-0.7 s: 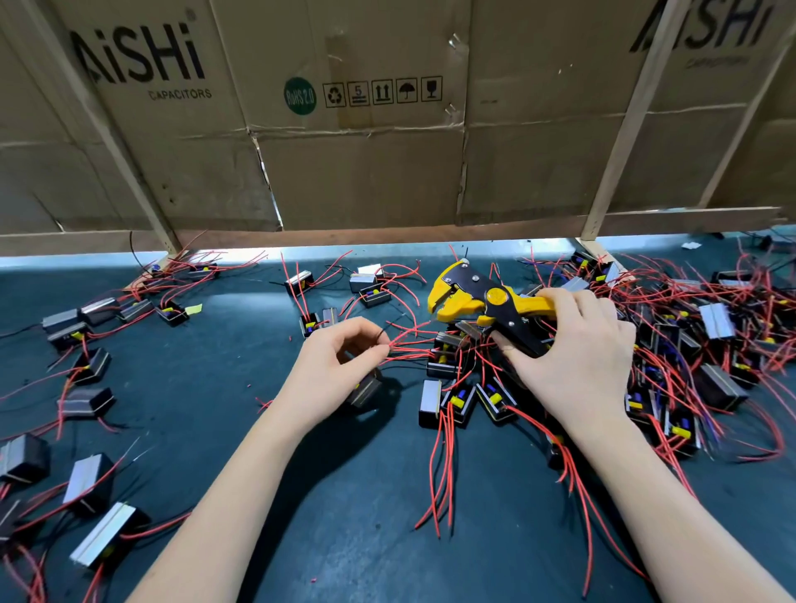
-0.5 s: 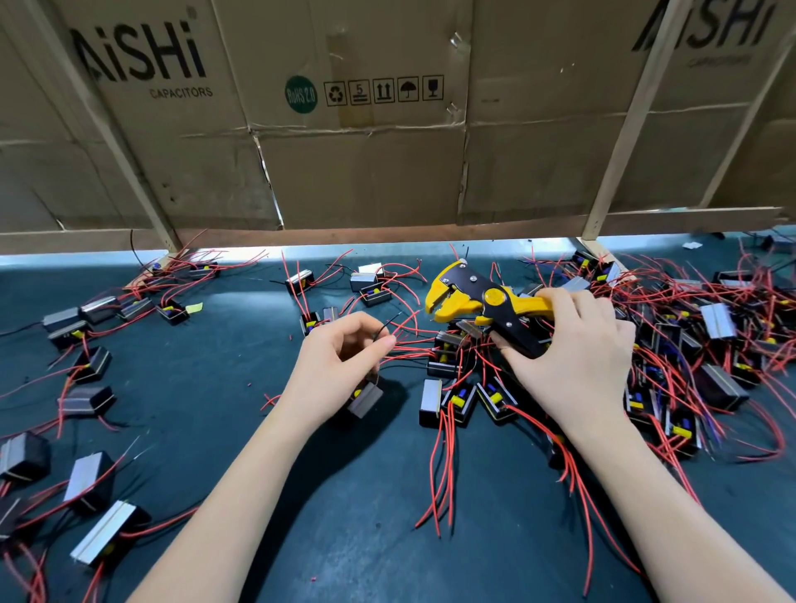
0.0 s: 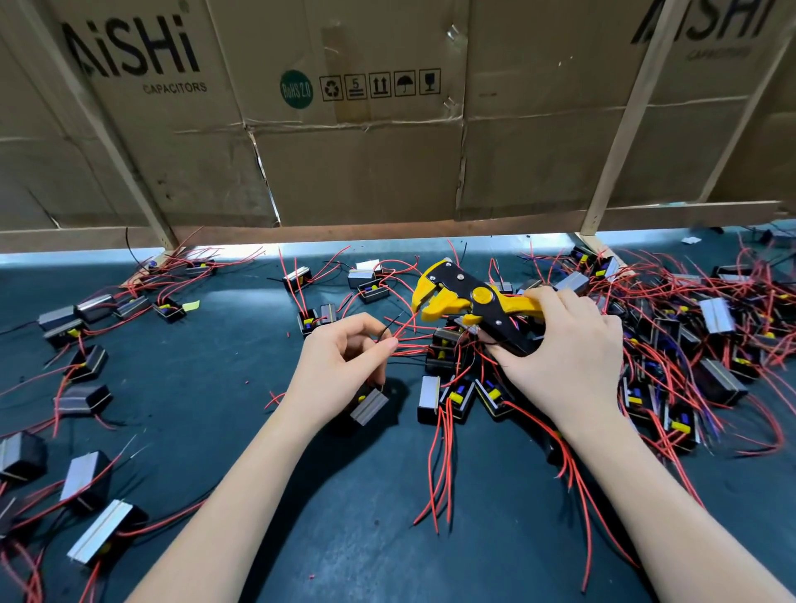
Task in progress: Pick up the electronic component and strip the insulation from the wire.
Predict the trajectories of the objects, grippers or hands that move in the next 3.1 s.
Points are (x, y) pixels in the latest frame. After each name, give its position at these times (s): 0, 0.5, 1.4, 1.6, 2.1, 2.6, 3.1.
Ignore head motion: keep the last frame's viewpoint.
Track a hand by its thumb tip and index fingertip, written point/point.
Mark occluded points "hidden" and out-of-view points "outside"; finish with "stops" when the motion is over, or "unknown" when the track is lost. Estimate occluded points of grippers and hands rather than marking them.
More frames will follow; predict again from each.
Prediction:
yellow and black wire stripper: (474, 302) (475, 304) (520, 275) (528, 271) (515, 276) (399, 360) (294, 395)
black and silver component with red wires: (366, 404) (367, 406) (378, 390) (394, 389) (483, 366) (479, 370) (475, 373)
silver-sided component with red wires: (428, 398) (428, 398) (428, 398) (428, 398) (480, 414) (477, 415) (474, 416)
black and yellow component with red wires: (459, 397) (459, 397) (459, 397) (459, 397) (514, 418) stops
black and yellow component with red wires: (494, 394) (494, 394) (494, 394) (494, 394) (532, 402) stops
left hand: (392, 340)/(389, 351) (395, 344)/(391, 355) (395, 374)/(378, 373) (403, 374)/(391, 367) (462, 387)/(470, 339) (194, 291)/(234, 289) (209, 288)/(244, 290)
right hand: (486, 331)/(528, 306) (488, 335)/(525, 320) (508, 303)/(542, 298) (517, 297)/(557, 285) (509, 306)/(552, 281) (418, 380)/(445, 325) (290, 430)/(346, 367)

